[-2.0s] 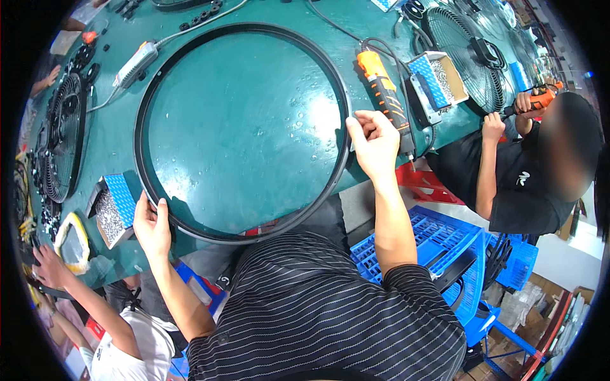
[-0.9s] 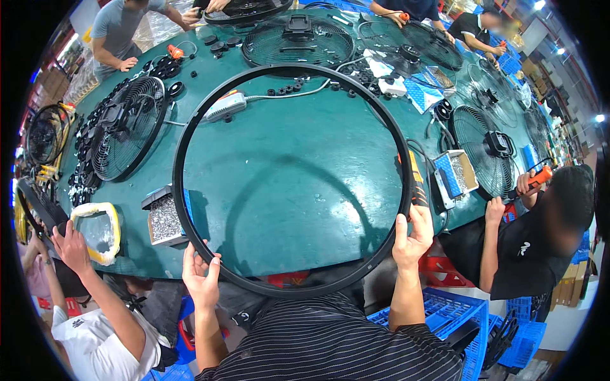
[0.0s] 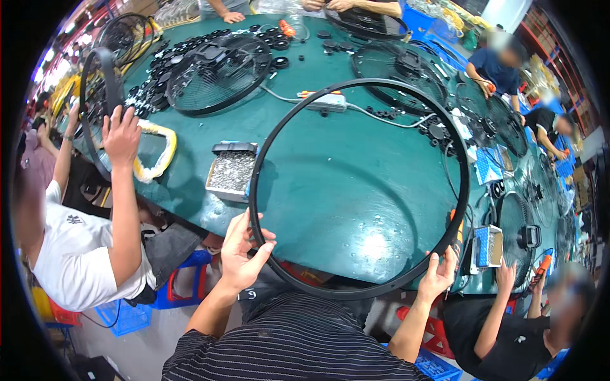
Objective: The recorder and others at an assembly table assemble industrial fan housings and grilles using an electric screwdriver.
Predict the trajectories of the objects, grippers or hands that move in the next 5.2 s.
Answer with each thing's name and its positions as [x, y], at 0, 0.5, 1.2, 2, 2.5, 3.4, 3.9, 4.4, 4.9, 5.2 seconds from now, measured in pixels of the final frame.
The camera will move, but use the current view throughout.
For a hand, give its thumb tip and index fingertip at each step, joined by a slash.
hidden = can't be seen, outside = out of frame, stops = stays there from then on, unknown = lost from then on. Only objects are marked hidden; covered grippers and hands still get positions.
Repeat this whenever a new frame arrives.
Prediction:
black fan rim ring: [359, 188] [358, 188] [357, 190] [358, 180] [360, 210] [357, 184] [365, 170] [367, 188] [369, 165] [354, 188]
left hand: [270, 245]/[254, 207] [268, 249]/[253, 212] [258, 239]/[250, 213] [249, 239]/[238, 208] [272, 250]/[259, 208] [293, 158]/[296, 155] [327, 219]/[310, 181] [307, 211]/[291, 183] [287, 237]/[280, 183] [311, 249]/[276, 200]
right hand: [435, 256]/[445, 245] [437, 255]/[448, 245] [438, 268]/[454, 256] [435, 269]/[453, 258] [451, 268]/[460, 257] [404, 275]/[386, 274] [392, 272]/[383, 265] [400, 268]/[400, 262] [370, 280]/[377, 275] [366, 288]/[364, 286]

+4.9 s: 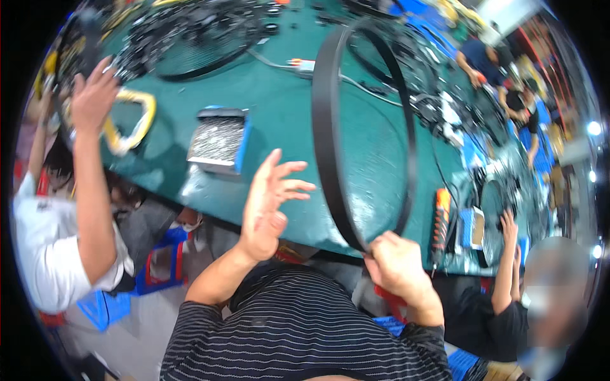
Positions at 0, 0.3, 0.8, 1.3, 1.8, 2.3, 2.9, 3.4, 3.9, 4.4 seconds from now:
black fan rim ring: [365, 138] [348, 161] [335, 174] [348, 169] [332, 175] [336, 180] stops
black fan grille with rim attached: [494, 219] [494, 219] [494, 219] [494, 219] [494, 219] [494, 219] [463, 133] [417, 61] [332, 40] [332, 46]
left hand: [289, 212]/[276, 151] [307, 224]/[269, 171] [287, 244]/[258, 195] [293, 234]/[283, 208] [281, 242]/[272, 213] [278, 226]/[263, 184] [277, 226]/[260, 190] [276, 229]/[262, 195] [270, 228]/[257, 198] [270, 222]/[259, 190]
right hand: [367, 257]/[375, 252] [359, 265]/[357, 263] [375, 271]/[375, 266] [411, 223]/[429, 207] [402, 230]/[420, 212] [450, 167]/[473, 158] [475, 126]/[496, 132] [428, 48]/[453, 38] [318, 22]/[338, 9] [453, 100]/[462, 91]

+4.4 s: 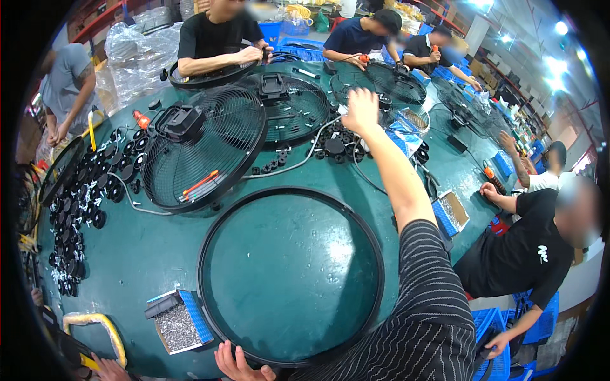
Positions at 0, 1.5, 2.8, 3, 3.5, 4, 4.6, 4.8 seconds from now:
black wire fan grille with handle: [367, 93] [338, 335] [279, 284] [280, 286] [253, 301] [251, 303] [276, 288] [285, 291]
left hand: [264, 366]/[237, 348] outside [237, 352]/[220, 342] [238, 354]/[222, 342] [244, 349]/[225, 337] [242, 349]/[225, 338] [241, 351]/[216, 333] [246, 339]/[214, 327]
right hand: [350, 112]/[353, 96] [452, 210]/[448, 227] [324, 289]/[289, 239] [331, 294]/[288, 251] [330, 285]/[278, 254] [325, 287]/[276, 253] [388, 200]/[375, 194] [386, 224]/[370, 211]

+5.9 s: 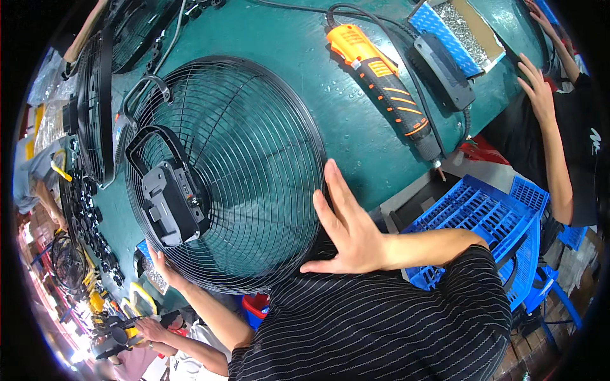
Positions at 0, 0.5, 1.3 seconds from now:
right hand: [306, 268]/[316, 190] [323, 256]/[314, 182] [326, 248]/[319, 180]

